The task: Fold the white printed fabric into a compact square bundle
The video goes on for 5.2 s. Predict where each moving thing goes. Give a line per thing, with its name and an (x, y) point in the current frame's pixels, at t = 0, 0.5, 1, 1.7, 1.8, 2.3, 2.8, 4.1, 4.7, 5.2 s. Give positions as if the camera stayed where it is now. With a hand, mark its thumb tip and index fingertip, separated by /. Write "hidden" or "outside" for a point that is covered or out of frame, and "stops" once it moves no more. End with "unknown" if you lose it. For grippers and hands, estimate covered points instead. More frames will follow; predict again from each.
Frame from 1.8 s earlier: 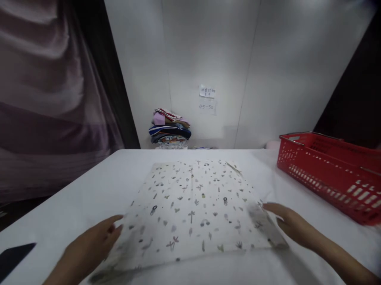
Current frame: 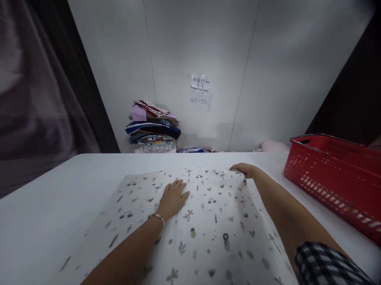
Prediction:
white printed fabric: (187, 230) (187, 230) (187, 230) (186, 232) (186, 233) (186, 224) (185, 223) (172, 230) (170, 242) (170, 236)
left hand: (188, 192)/(186, 185) (188, 192)/(187, 185) (188, 193)/(186, 185) (169, 174)/(169, 173) (169, 171)/(168, 172) (167, 169)/(167, 165) (154, 185)/(148, 178) outside outside (294, 284)/outside
right hand: (230, 170)/(229, 171) (237, 169)/(235, 166) (232, 168)/(234, 168) (228, 170)/(229, 169) (229, 167)/(230, 167) (227, 167)/(230, 163) (218, 178)/(221, 172) outside/(313, 282) outside outside

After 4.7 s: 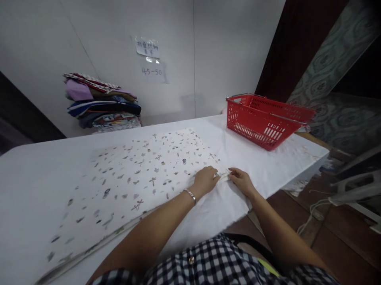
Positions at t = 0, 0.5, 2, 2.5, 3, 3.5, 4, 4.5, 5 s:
left hand: (219, 177)/(218, 175) (214, 168)/(214, 174) (221, 178)/(224, 177) (215, 169)/(215, 170) (217, 171)/(219, 171) (220, 175)/(223, 175) (223, 178)/(224, 175) (214, 165)/(215, 165) (218, 174)/(219, 174)

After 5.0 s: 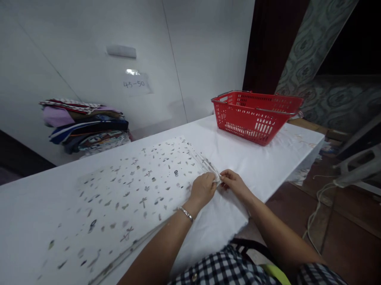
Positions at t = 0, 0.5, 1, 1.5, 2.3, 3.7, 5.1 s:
white printed fabric: (135, 196) (136, 195) (136, 195) (136, 195) (136, 195) (134, 196) (152, 186)
left hand: (212, 183)/(214, 182) (213, 183)/(214, 182) (215, 182)/(214, 183) (217, 183)/(216, 180) (216, 183)/(216, 182) (216, 188)/(221, 183) (190, 157)/(187, 153)
right hand: (220, 177)/(221, 176) (220, 179)/(221, 175) (221, 179)/(221, 174) (222, 178)/(223, 174) (221, 180)/(222, 173) (220, 180)/(220, 173) (221, 186)/(214, 182)

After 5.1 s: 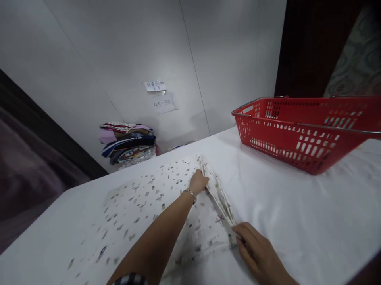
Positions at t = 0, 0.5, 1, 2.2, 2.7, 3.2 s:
right hand: (241, 242)/(231, 232) (242, 240)/(233, 232) (243, 239)/(236, 231) (244, 237)/(239, 227) (246, 237)/(242, 228) (247, 236)/(243, 229)

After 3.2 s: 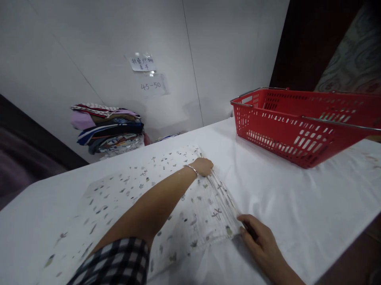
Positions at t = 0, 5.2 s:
white printed fabric: (146, 211) (166, 212)
right hand: (243, 230)/(239, 222) (241, 221)/(242, 217)

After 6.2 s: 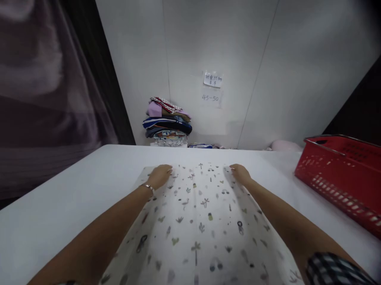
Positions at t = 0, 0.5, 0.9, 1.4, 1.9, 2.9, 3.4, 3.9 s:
white printed fabric: (195, 219) (196, 216) (197, 214) (196, 210) (196, 210) (194, 208) (195, 209) hidden
left hand: (170, 171)/(172, 169) (173, 164)/(173, 165) (172, 165)/(173, 163) (183, 174)/(179, 167) (176, 175)/(172, 167) (162, 177)/(157, 169) stops
right hand: (233, 170)/(230, 168) (228, 164)/(226, 164) (226, 164)/(223, 162) (203, 172)/(204, 166) (209, 169)/(211, 162) (242, 165)/(243, 165) (237, 166)/(241, 167) unknown

